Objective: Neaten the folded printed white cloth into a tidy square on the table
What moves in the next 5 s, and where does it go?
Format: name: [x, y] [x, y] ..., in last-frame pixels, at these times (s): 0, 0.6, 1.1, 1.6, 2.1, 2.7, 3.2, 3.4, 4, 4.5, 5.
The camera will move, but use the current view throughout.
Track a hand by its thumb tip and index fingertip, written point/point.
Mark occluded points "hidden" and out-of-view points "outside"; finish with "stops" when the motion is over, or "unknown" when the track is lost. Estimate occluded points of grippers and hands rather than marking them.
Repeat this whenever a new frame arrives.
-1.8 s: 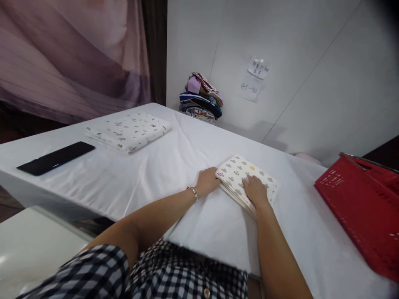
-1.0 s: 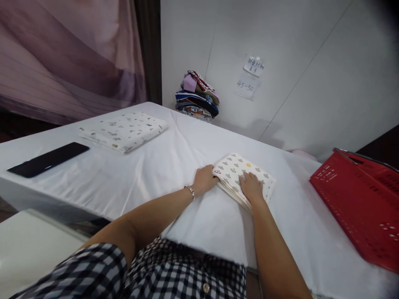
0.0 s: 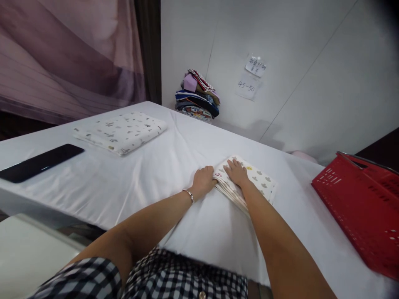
left hand: [214, 179]/[213, 174] [213, 179]/[213, 175] [215, 179]/[215, 173] [214, 177]/[217, 176] [214, 179]/[217, 176] [217, 180]/[218, 179] [214, 181]/[218, 181] [213, 181]/[217, 180] [209, 177]/[216, 178] [220, 179]/[223, 180] [220, 175]/[220, 182]
right hand: [225, 167]/[228, 161] [225, 166]/[228, 161] [225, 166]/[228, 161] [225, 166]/[228, 160] [225, 166]/[228, 161] [225, 167]/[228, 161] [224, 171]/[226, 165] [221, 175]/[224, 167] [219, 177]/[222, 169] [224, 179]/[225, 171] [264, 190]/[269, 184]

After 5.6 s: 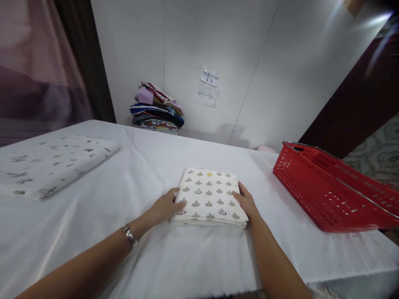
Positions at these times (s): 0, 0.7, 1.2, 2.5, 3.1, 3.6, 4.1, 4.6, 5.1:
folded white cloth with gray boat and anchor print: [210, 196] [205, 196] [205, 197] [206, 193] [192, 193] stops
left hand: [185, 201]/[181, 189] [203, 185]/[199, 174] [203, 185]/[200, 174] [186, 185]/[180, 177] [165, 188]/[164, 183] [178, 213]/[182, 201] [179, 214]/[185, 210] stops
right hand: [234, 191]/[237, 180] [211, 181]/[216, 173] [212, 182]/[216, 174] [229, 204]/[233, 195] [232, 204]/[231, 196] [213, 217]/[211, 205] [216, 220]/[211, 211] [223, 221]/[213, 213] [224, 218]/[215, 213]

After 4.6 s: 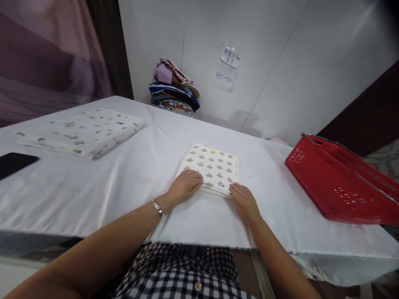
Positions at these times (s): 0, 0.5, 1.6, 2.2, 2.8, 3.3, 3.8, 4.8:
folded white cloth with gray boat and anchor print: [209, 169] [210, 169] [209, 168] [209, 166] [207, 171] [210, 162] [214, 162] [214, 164]
left hand: [202, 183]/[205, 185] [202, 184]/[205, 184] [202, 184]/[204, 187] [204, 168]/[205, 160] [193, 162]/[186, 154] [201, 142]/[203, 132] [210, 167]/[211, 162] [204, 174]/[202, 177]
right hand: [237, 195]/[229, 188] [238, 193]/[231, 188] [230, 197]/[225, 181] [215, 176]/[215, 163] [223, 166]/[222, 160] [233, 165]/[233, 163] [239, 174]/[239, 166] [235, 183]/[232, 178]

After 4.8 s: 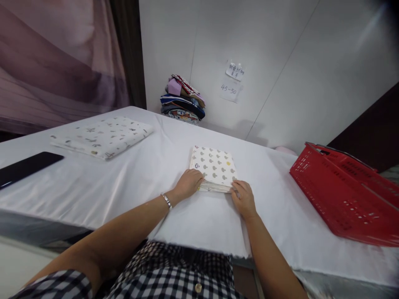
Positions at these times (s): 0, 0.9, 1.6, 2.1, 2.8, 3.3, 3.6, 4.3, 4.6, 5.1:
left hand: [203, 178]/[202, 182] [206, 182]/[205, 183] [211, 184]/[208, 185] [208, 185]/[209, 187] [209, 187]/[213, 187] [211, 187]/[210, 190] [212, 185]/[204, 189] [197, 171]/[192, 162] stops
right hand: [234, 189]/[231, 184] [237, 187]/[232, 185] [237, 188]/[232, 185] [237, 189]/[232, 187] [233, 192]/[229, 188] [225, 194]/[220, 186] [229, 191]/[225, 190] [237, 186]/[239, 179] [239, 191]/[241, 184] [223, 171]/[227, 163]

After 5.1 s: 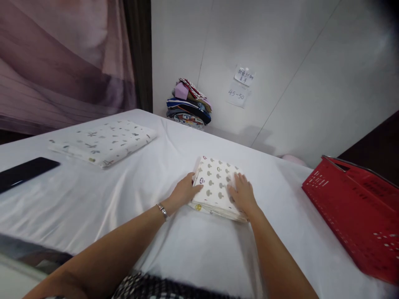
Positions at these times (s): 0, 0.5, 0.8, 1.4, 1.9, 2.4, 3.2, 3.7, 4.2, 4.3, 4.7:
folded white cloth with gray boat and anchor print: [219, 188] [221, 188] [220, 188] [222, 193] [221, 192] [220, 193] [221, 192] [227, 194] stops
left hand: [202, 186]/[197, 176] [201, 187]/[200, 174] [201, 186]/[198, 177] [203, 188]/[200, 178] [202, 186]/[199, 179] [201, 186]/[199, 180] [202, 185]/[197, 175] [211, 187]/[207, 173] [214, 194]/[220, 185] [214, 194]/[219, 185] [207, 194]/[209, 194]
right hand: [230, 186]/[234, 175] [234, 177]/[238, 171] [236, 179]/[241, 174] [242, 204]/[248, 192] [227, 199]/[227, 188] [218, 182]/[220, 174] unknown

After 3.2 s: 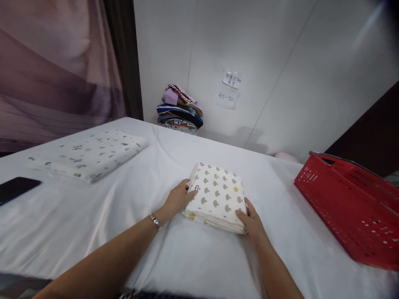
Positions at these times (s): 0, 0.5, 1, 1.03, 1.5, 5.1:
left hand: [196, 191]/[191, 181] [206, 193]/[201, 179] [209, 199]/[214, 189] [209, 199]/[213, 189] [202, 200]/[204, 199] [198, 181]/[199, 183]

